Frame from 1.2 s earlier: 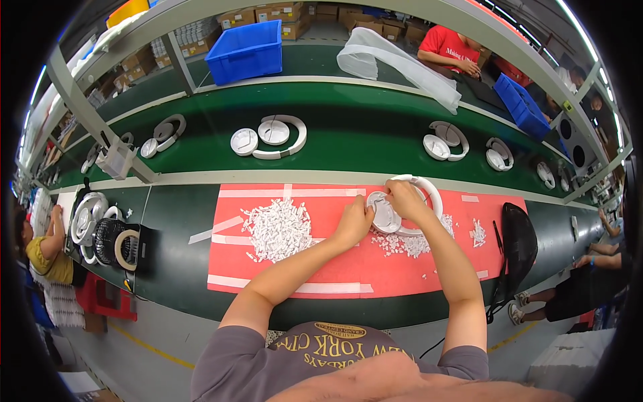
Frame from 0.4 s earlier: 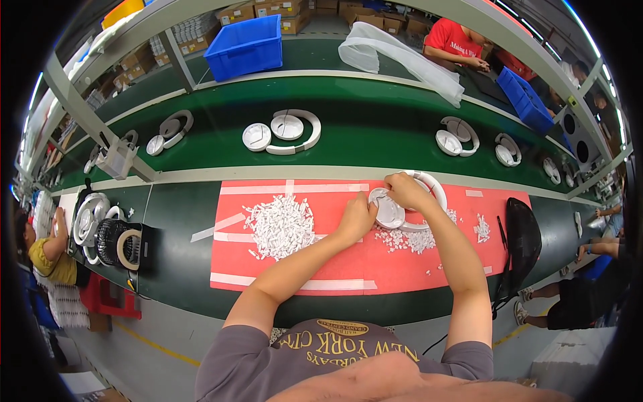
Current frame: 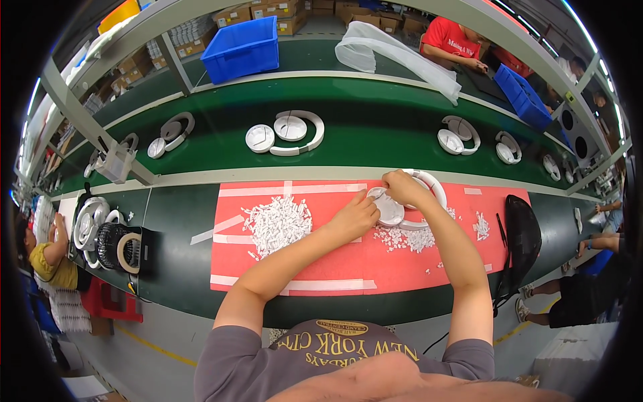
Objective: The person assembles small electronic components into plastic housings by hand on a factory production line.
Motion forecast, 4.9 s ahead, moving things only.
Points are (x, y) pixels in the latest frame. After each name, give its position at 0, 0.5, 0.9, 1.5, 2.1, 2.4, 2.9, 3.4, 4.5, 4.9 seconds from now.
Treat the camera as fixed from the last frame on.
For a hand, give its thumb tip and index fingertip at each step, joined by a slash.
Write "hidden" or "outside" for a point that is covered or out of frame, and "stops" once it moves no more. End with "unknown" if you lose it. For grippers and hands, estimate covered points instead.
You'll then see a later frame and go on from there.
white over-ear headphones: (408, 200) (402, 199) (397, 198) (402, 194) (403, 131) (463, 138) stops
white over-ear headphones: (286, 133) (286, 133) (286, 133) (286, 133) (286, 133) (339, 105) (342, 229) (351, 255) (434, 280) (456, 255)
left hand: (373, 220)/(378, 211) (371, 222)/(372, 219) (369, 220)/(370, 218) (372, 216)/(372, 213) (392, 150)/(393, 147) (348, 142)/(347, 140) (326, 243)/(331, 236) (287, 201)/(285, 203) (366, 197)/(363, 197) (370, 192)/(372, 188)
right hand: (392, 192)/(389, 189) (390, 192)/(385, 188) (385, 193)/(382, 190) (387, 188)/(384, 184) (440, 200)/(439, 196) (451, 209)/(450, 206) (383, 241)/(389, 224) (381, 272)/(397, 255) (387, 201)/(384, 194) (390, 199)/(387, 191)

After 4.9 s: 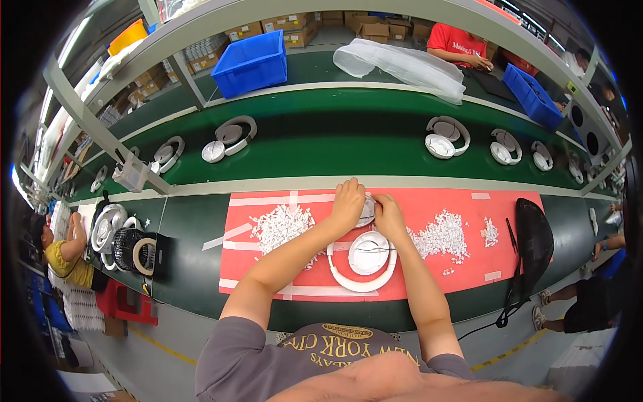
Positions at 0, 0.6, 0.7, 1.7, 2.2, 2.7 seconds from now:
white over-ear headphones: (363, 244) (379, 240) (376, 236) (320, 252) (265, 226) (275, 209)
left hand: (359, 199)/(360, 195) (362, 197)/(362, 195) (357, 195)/(357, 193) (322, 202)/(319, 204) (356, 203)/(350, 207) (351, 205)/(346, 205)
right hand: (378, 205)/(375, 198) (384, 202)/(381, 196) (398, 201)/(395, 195) (391, 216)/(390, 215) (392, 188)/(389, 182) (376, 194)/(378, 193)

